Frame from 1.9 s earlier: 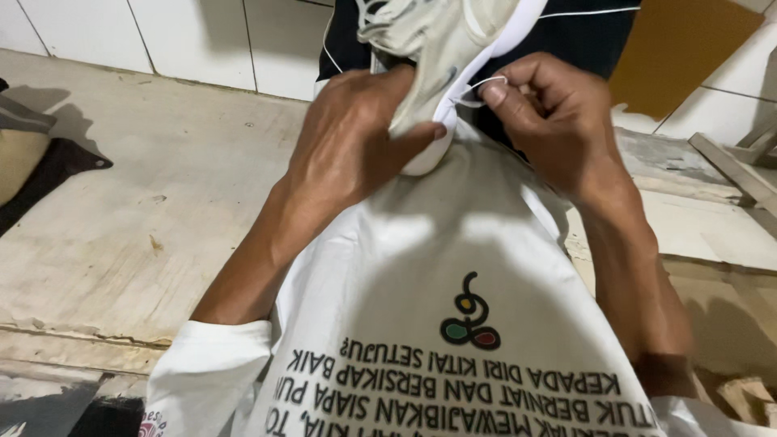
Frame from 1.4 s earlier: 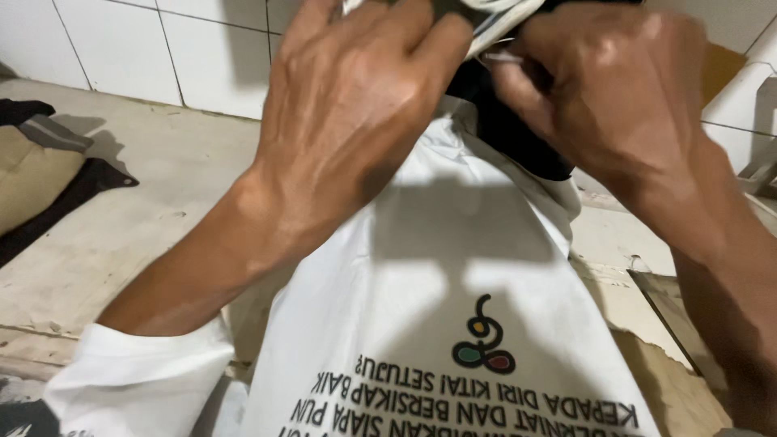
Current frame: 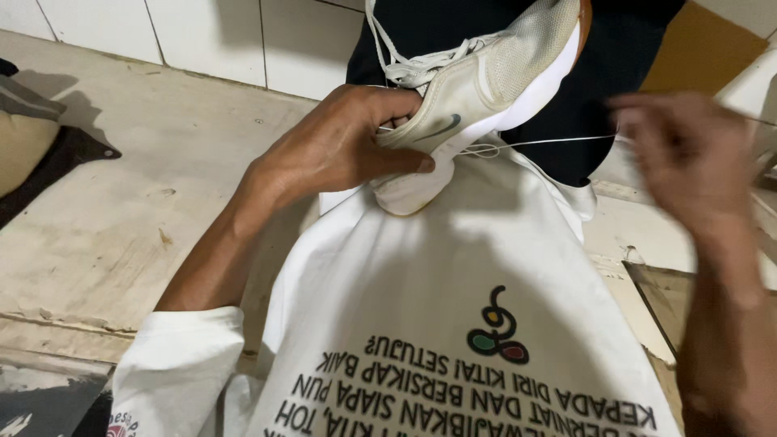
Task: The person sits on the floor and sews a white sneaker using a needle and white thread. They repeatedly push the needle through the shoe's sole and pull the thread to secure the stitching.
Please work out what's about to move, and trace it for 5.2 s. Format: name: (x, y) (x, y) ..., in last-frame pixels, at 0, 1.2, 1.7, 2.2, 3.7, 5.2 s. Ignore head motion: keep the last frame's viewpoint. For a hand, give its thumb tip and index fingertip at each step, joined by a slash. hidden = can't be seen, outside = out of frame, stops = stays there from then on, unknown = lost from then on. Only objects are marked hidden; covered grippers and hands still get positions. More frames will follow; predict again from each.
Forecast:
white sneaker: (476, 100) (436, 88) (429, 82) (429, 68) (450, 74) (465, 87)
white sewing thread: (540, 142) (322, 76) (448, 65) (438, 65) (565, 90) (565, 90)
left hand: (433, 174)/(418, 152) (298, 58)/(297, 73) (342, 3)/(335, 10) outside/(322, 8) (421, 154)/(428, 137) (435, 165)/(424, 164)
right hand: (638, 122)/(627, 116) (486, 44)/(490, 64) (497, 50)/(484, 68) (476, 38)/(475, 53) (528, 154)/(531, 100) (486, 172)/(474, 146)

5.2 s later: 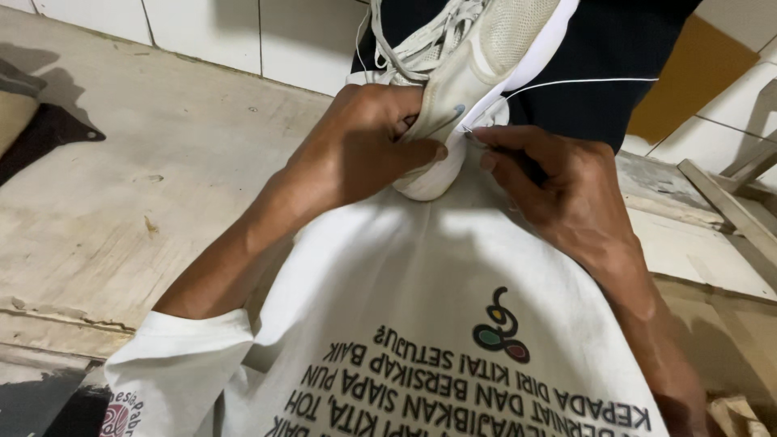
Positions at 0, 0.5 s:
left hand: (438, 156)/(426, 155) (437, 161)/(409, 152)

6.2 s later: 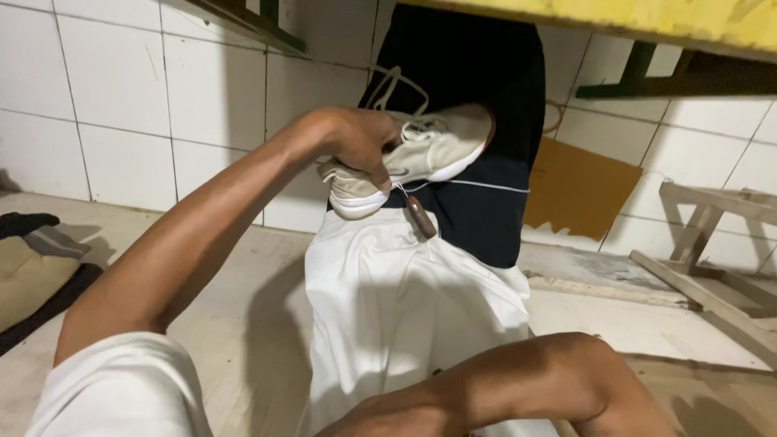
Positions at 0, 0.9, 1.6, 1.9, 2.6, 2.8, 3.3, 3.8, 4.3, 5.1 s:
white sneaker: (415, 155) (425, 190) (427, 192) (432, 191) (436, 194) (436, 193) (433, 189) (436, 191) (440, 190) (440, 183)
stitching awl with dark brown handle: (418, 215) (443, 236) (451, 230) (457, 230) (450, 242) (448, 238) (447, 236) (451, 236) (456, 235) (445, 232)
white sewing thread: (476, 185) (476, 185) (488, 178) (495, 172) (493, 180) stops
left hand: (386, 197)/(387, 177) (408, 189)/(435, 168) (385, 221)/(378, 227) (382, 197)/(377, 198) (406, 221)/(400, 230) (401, 223)/(403, 232) (395, 224)/(396, 230) (408, 227)/(402, 234) (410, 217)/(412, 218) (424, 224)/(403, 217)

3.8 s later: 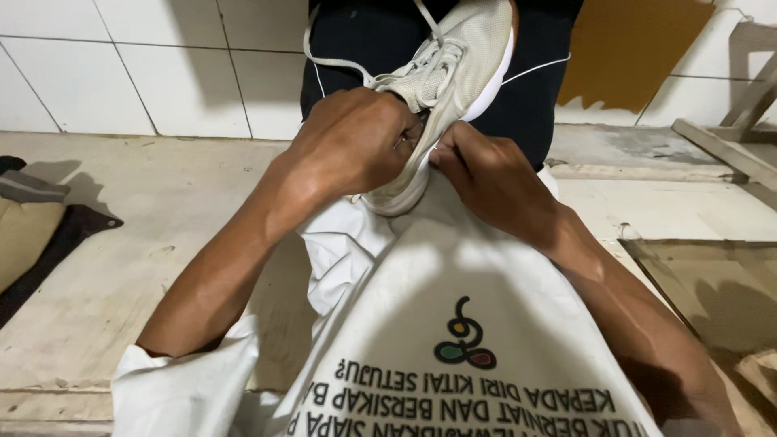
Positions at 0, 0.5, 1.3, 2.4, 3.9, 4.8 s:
white sneaker: (444, 97) (450, 98) (449, 90) (437, 94) (436, 82) (363, 29)
left hand: (409, 153)/(402, 162) (410, 144)/(412, 145) (430, 156)/(399, 149) (417, 166)/(387, 151) (437, 136)/(418, 112) (385, 120)/(348, 123)
right hand: (437, 157)/(451, 167) (441, 157)/(469, 155) (441, 160)/(458, 168) (448, 155)/(454, 174) (476, 114)/(472, 146) (420, 105)/(411, 109)

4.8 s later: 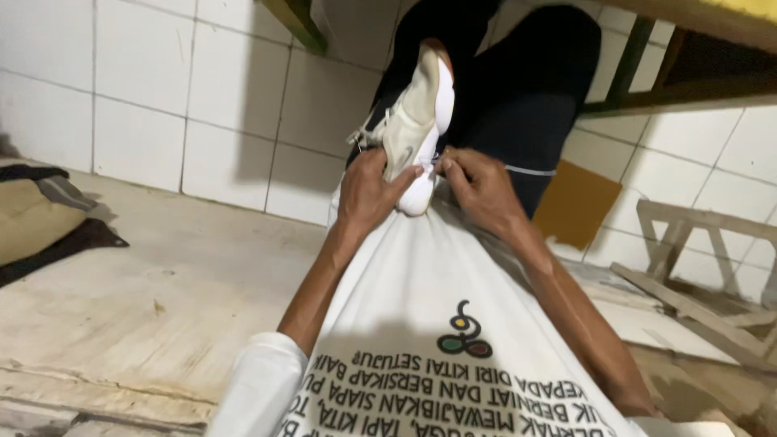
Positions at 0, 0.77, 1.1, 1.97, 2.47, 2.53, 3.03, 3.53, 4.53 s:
white sneaker: (419, 124) (419, 136) (428, 149) (429, 182) (427, 187) (426, 187) (428, 184) (426, 174) (446, 161)
stitching awl with dark brown handle: hidden (473, 194) (459, 198) (457, 223) (454, 233) (453, 233) (474, 233) hidden hidden
white sewing thread: (524, 170) (469, 168) (475, 177) (458, 201) (466, 210) (465, 208) (467, 208) (543, 241) (440, 163)
left hand: (420, 180)/(391, 180) (416, 198)/(396, 200) (424, 202)/(408, 197) (421, 227)/(395, 227) (418, 232)/(394, 231) (418, 231)/(394, 230) (416, 229)/(396, 226) (408, 227)/(384, 230) (424, 206)/(396, 203)
right hand: (447, 171)/(439, 175) (462, 199)/(460, 191) (453, 202)/(450, 196) (451, 226)/(450, 223) (439, 235)/(440, 229) (438, 237)/(440, 231) (458, 228)/(462, 221) (757, 333)/(742, 333) (463, 168)/(462, 169)

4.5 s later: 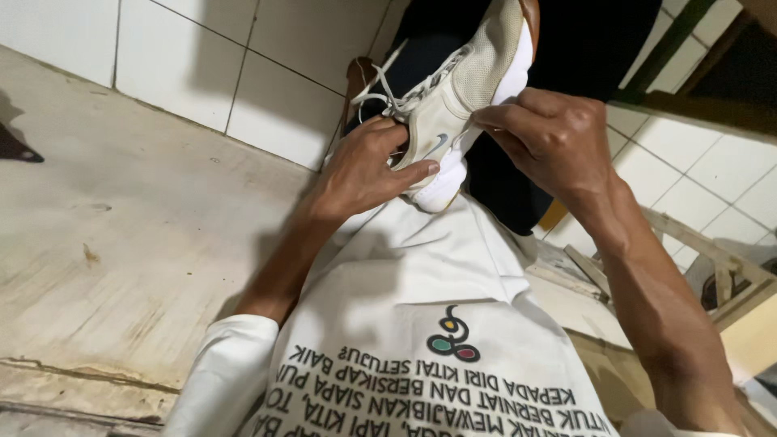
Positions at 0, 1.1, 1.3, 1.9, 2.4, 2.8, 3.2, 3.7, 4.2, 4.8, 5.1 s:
white sneaker: (461, 103) (416, 102) (418, 108) (419, 97) (439, 109) (449, 108) (502, 120) (492, 120) stops
stitching awl with dark brown handle: hidden hidden hidden hidden (635, 150) (616, 174) (637, 180) (534, 187) (531, 186) stops
white sewing thread: (461, 134) (424, 113) (426, 113) (431, 104) (531, 128) (544, 143) stops
left hand: (436, 174)/(403, 168) (310, 47)/(321, 69) (325, 37)/(337, 51) (330, 31)/(339, 57) (249, 90)/(235, 106) (436, 146)/(386, 149) (479, 161)/(489, 148) (487, 173)/(486, 168) (480, 178)/(484, 165) (469, 177)/(474, 162) (470, 179)/(475, 162)
right hand: (486, 127)/(485, 130) (441, 99)/(436, 110) (447, 97)/(438, 104) (463, 98)/(449, 102) (600, 149)/(609, 131) (608, 165)/(616, 142) (619, 168)/(629, 145) (517, 195)/(520, 167) (513, 191)/(513, 163) stops

